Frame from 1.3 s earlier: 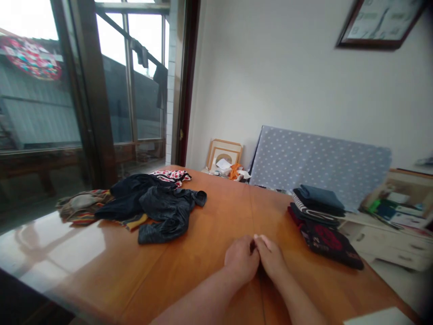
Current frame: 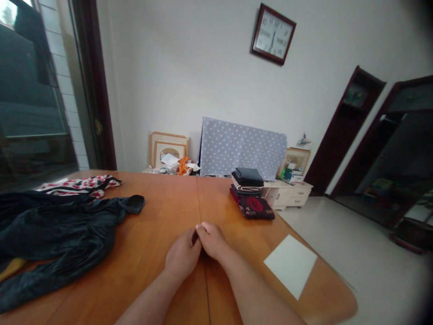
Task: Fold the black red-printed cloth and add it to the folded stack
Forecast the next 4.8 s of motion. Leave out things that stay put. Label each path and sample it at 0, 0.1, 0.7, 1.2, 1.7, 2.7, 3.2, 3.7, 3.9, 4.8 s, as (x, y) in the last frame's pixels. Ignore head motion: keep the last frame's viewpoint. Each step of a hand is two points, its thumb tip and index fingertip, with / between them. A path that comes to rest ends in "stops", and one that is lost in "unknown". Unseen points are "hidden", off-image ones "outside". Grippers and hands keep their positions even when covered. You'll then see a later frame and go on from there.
dark gray long-sleeve shirt: (68, 235) (68, 235) (68, 235) (68, 235) (68, 235) (68, 235) (62, 245) (122, 244) (165, 253) (186, 255)
left hand: (200, 238)/(201, 236) (200, 238)/(202, 236) (200, 238)/(201, 238) (200, 238)/(200, 238) (200, 238)/(200, 238) (194, 241)/(198, 239) (139, 230)/(133, 226) (158, 266)/(158, 260) (205, 299)/(205, 295) (163, 237)/(166, 226)

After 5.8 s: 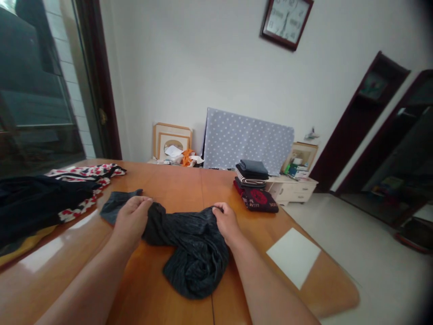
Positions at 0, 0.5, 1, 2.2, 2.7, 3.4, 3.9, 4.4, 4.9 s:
dark gray long-sleeve shirt: (191, 239) (193, 245) (191, 244) (175, 232) (175, 230) (178, 227) (177, 227) (181, 228) (187, 229)
left hand: (154, 201)/(153, 203) (183, 225)/(180, 205) (181, 230)/(180, 226) unknown
right hand: (214, 208)/(214, 208) (205, 215)/(204, 209) (200, 217)/(198, 215) (200, 221)/(199, 217) (192, 235)/(193, 227) (212, 209)/(213, 210) (213, 212)/(214, 209) (220, 207)/(221, 204) (237, 202)/(238, 200)

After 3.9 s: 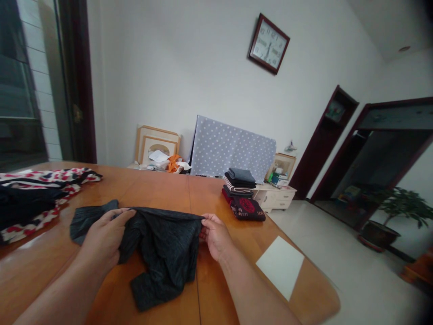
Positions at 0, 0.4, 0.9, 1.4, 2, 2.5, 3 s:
dark gray long-sleeve shirt: (162, 242) (167, 242) (174, 243) (173, 246) (170, 245) (162, 245) (165, 241)
left hand: (139, 213)/(132, 210) (140, 215)/(135, 208) (124, 211)/(119, 206) (92, 208)/(86, 202) (115, 205)/(117, 203) (86, 210)/(84, 207) unknown
right hand: (203, 223)/(204, 219) (211, 218)/(212, 214) (227, 212)/(228, 209) (238, 211)/(239, 209) (216, 215)/(215, 213) (182, 267)/(184, 258) (202, 223)/(204, 227)

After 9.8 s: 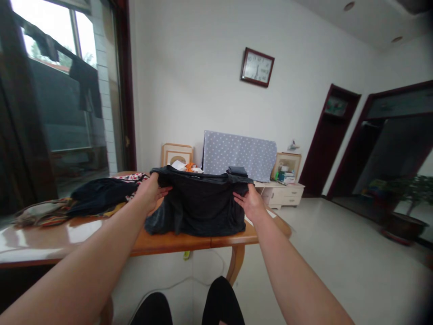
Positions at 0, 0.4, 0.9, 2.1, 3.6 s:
dark gray long-sleeve shirt: (200, 204) (197, 215) (193, 218) (210, 202) (202, 226)
left hand: (162, 174)/(164, 178) (162, 172)/(175, 176) (175, 173)/(189, 181) (222, 221)/(217, 207) (172, 202)/(169, 206)
right hand: (246, 184)/(241, 184) (231, 192)/(227, 194) (209, 208)/(207, 200) (231, 176)/(222, 182) (242, 218)/(244, 219)

